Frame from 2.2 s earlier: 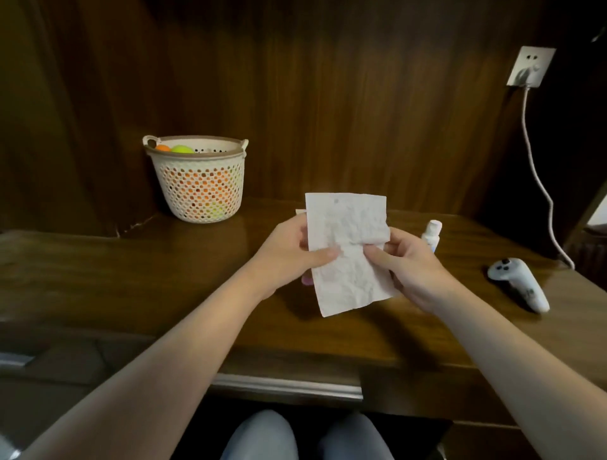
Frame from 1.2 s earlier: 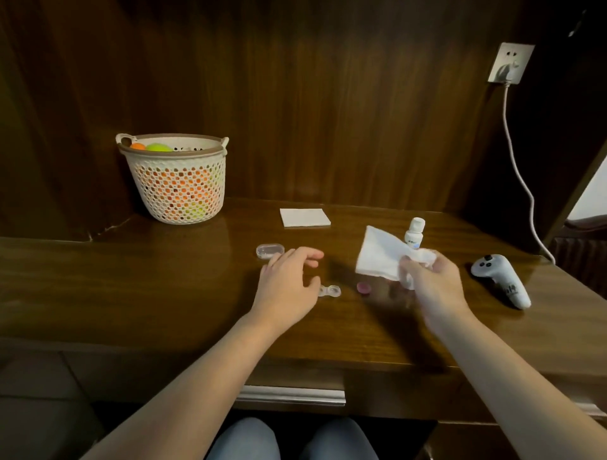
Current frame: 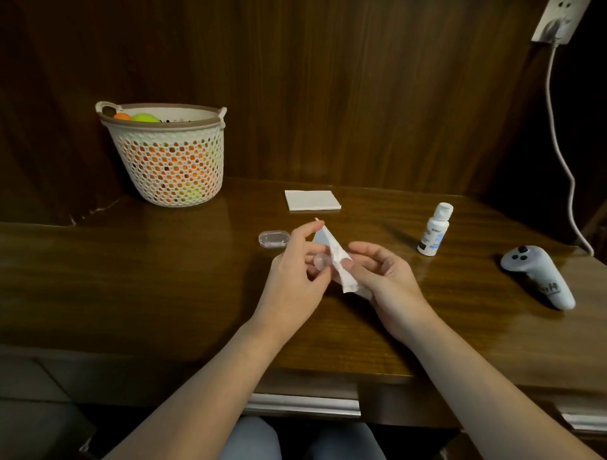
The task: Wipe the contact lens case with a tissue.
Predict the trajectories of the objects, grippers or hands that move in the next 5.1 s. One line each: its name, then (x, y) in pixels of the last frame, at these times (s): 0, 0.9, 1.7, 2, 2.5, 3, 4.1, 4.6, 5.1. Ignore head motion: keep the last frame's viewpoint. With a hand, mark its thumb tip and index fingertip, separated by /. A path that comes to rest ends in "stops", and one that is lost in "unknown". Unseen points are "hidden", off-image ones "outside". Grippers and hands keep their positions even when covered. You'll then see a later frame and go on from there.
white tissue: (339, 258) (337, 256) (335, 277) (339, 270) (339, 252) (329, 258) (333, 262) (329, 243) (330, 244)
left hand: (333, 266)/(321, 222) (332, 254)/(322, 223) (331, 257)/(318, 234) (338, 260)/(323, 234) (322, 249)/(308, 227) (314, 245)/(301, 232) (315, 245)/(310, 236) (318, 246)/(308, 233) (326, 257)/(329, 234)
right hand: (342, 259)/(343, 246) (337, 261)/(334, 256) (330, 274)/(327, 268) (329, 271)/(329, 263) (345, 255)/(340, 243) (325, 261)/(324, 250) (332, 255)/(325, 253) (336, 246)/(331, 239) (329, 246)/(326, 241)

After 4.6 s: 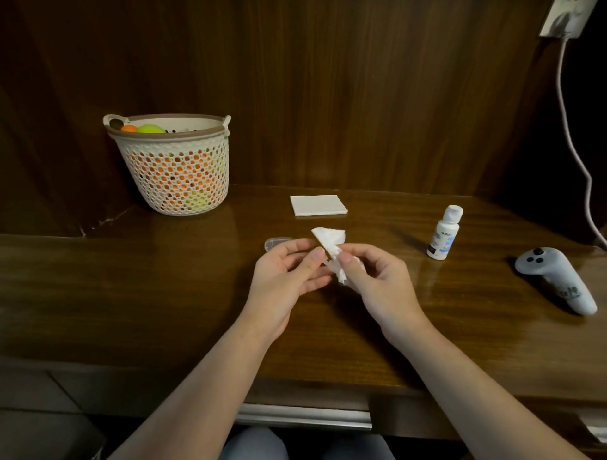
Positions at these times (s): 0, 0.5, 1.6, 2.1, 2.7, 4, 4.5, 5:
white tissue: (335, 250) (336, 251) (333, 257) (331, 257) (328, 258) (336, 282) (345, 285) (349, 286)
clear two-well contact lens case: (330, 263) hidden (322, 256) (320, 257) (317, 255) (328, 251) (332, 251) (335, 254)
left hand: (324, 253)/(314, 240) (332, 264)/(335, 241) (312, 245)/(329, 248) (310, 246)/(329, 255) (305, 246)/(323, 255) (311, 253)/(326, 245) (314, 255)/(329, 249) (319, 256)/(331, 249)
right hand: (342, 253)/(337, 245) (335, 253)/(333, 248) (331, 254)/(329, 248) (330, 251)/(329, 247) (330, 253)/(329, 246) (325, 254)/(326, 247) (330, 259)/(329, 251) (338, 261)/(339, 252)

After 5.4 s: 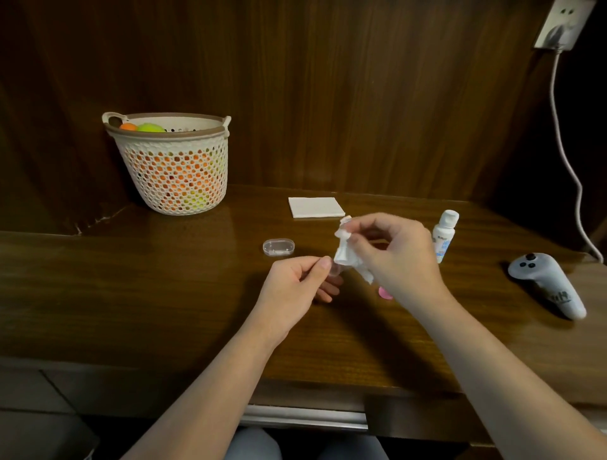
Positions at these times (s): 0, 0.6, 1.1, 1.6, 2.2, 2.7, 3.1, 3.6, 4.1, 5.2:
white tissue: (349, 250) (326, 243) (331, 264) (335, 267) (311, 254) (319, 239) (315, 234) (307, 236) (299, 248) (304, 233)
clear two-well contact lens case: (335, 268) (326, 262) (322, 264) (324, 265) (303, 254) (303, 247) (302, 246) (302, 251) hidden (301, 252)
left hand: (325, 261)/(339, 262) (312, 248)/(329, 259) (319, 250)/(326, 260) (318, 253)/(324, 257) (300, 252)/(307, 247) (295, 241)/(310, 238) (288, 243)/(307, 242) (290, 243)/(310, 242) (287, 243)/(301, 241) (280, 241)/(306, 243)
right hand: (348, 233)/(343, 226) (329, 256)/(327, 246) (327, 268)/(324, 257) (331, 269)/(327, 259) (311, 253)/(315, 234) (324, 237)/(332, 222) (303, 255)/(307, 255) (312, 236)/(312, 236) (303, 254)/(302, 241) (309, 243)/(309, 234)

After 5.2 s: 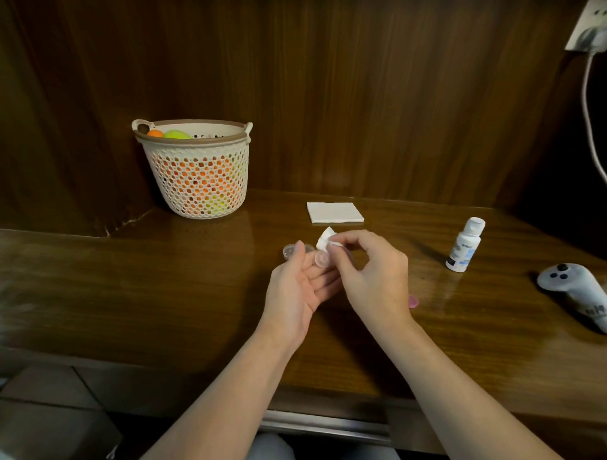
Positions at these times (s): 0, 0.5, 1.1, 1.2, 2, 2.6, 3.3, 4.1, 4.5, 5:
white tissue: (326, 239) (333, 256) (395, 261) (424, 264) (447, 281) (453, 279) (381, 285) (368, 280) (365, 276) (361, 271)
clear two-well contact lens case: (323, 258) (329, 271) (336, 289) (353, 283) (378, 282) hidden hidden hidden hidden hidden
pink lens case cap: (413, 301) (413, 301) (413, 301) (413, 301) (413, 301) (420, 303) (370, 267) (360, 265) stops
left hand: (303, 247)/(328, 249) (319, 246)/(329, 239) (367, 294)/(348, 272) (381, 287)/(360, 260) (397, 276)/(369, 266) (421, 298)/(415, 297) (362, 267)/(366, 253) (358, 276)/(358, 255) (354, 270)/(353, 255) (354, 269)/(351, 255)
right hand: (332, 249)/(332, 240) (339, 257)/(337, 249) (401, 248)/(402, 241) (433, 250)/(434, 246) (454, 270)/(458, 266) (461, 265)/(462, 264) (374, 272)/(373, 268) (369, 273)/(370, 263) (364, 272)/(362, 260) (355, 262)/(357, 261)

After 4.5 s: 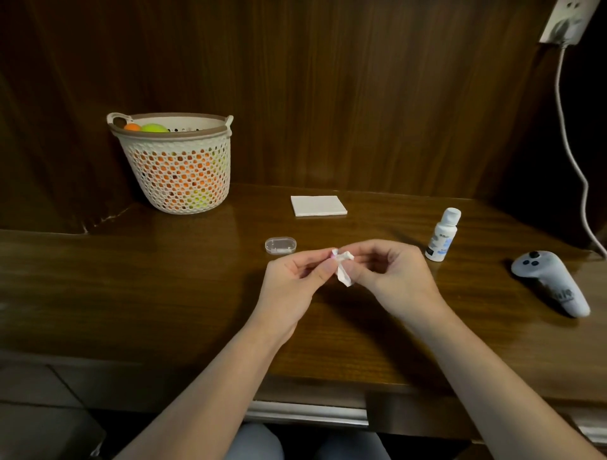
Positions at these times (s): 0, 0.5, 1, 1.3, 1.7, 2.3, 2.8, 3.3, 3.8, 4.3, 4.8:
white tissue: (342, 267) (338, 262) (341, 259) (350, 254) (335, 255) (345, 259) (432, 260) (435, 274) (370, 254) (330, 252) (314, 264)
pink lens case cap: (332, 255) (333, 257) (334, 258) (329, 261) (326, 266) (367, 277) (403, 286) (403, 289) (403, 292) stops
pink lens case cap: (305, 282) (305, 282) (305, 282) (305, 282) (305, 282) (305, 282) (305, 282) (305, 282) (304, 281) (290, 270) (295, 269)
left hand: (332, 261)/(332, 246) (331, 260)/(330, 246) (333, 259)/(330, 240) (327, 263)/(327, 246) (326, 264)/(329, 243) (327, 267)/(337, 250) (408, 287)/(409, 272) (418, 289)/(422, 279) (320, 282)/(306, 264) (304, 269)/(300, 253) (303, 273)/(309, 255)
right hand: (341, 263)/(339, 251) (333, 253)/(334, 252) (341, 251)/(340, 245) (354, 248)/(357, 240) (334, 256)/(339, 249) (345, 270)/(344, 258) (431, 257)/(436, 256) (431, 273)/(440, 274) (366, 263)/(376, 244) (329, 255)/(330, 238) (311, 263)/(312, 254)

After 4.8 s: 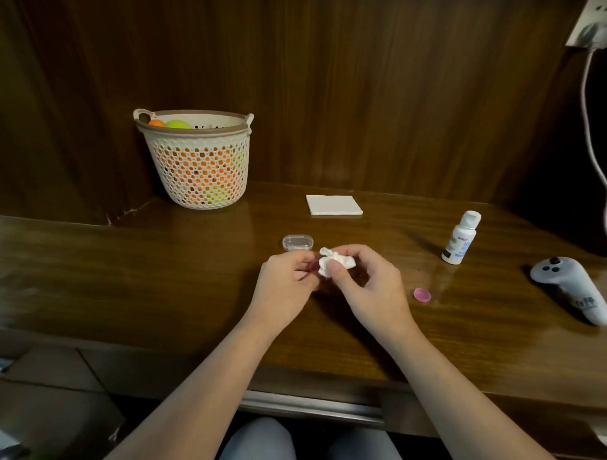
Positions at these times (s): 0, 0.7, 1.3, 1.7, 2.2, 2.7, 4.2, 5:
white tissue: (334, 262) (340, 265) (336, 264) (330, 266) (331, 262) (326, 264) (328, 269) (329, 249)
pink lens case cap: (314, 267) (328, 272) (323, 268) hidden hidden hidden hidden (318, 258)
left hand: (321, 270)/(327, 253) (327, 270)/(336, 256) (322, 267)/(329, 256) (319, 266)/(325, 255) (319, 264)/(319, 247) (326, 279)/(325, 246) (314, 261)/(322, 251) (315, 259)/(320, 246)
right hand: (331, 261)/(332, 251) (333, 265)/(335, 258) (335, 263)/(336, 258) (329, 270)/(329, 263) (333, 266)/(334, 260) (325, 266)/(324, 257) (321, 281)/(320, 273) (326, 242)/(330, 242)

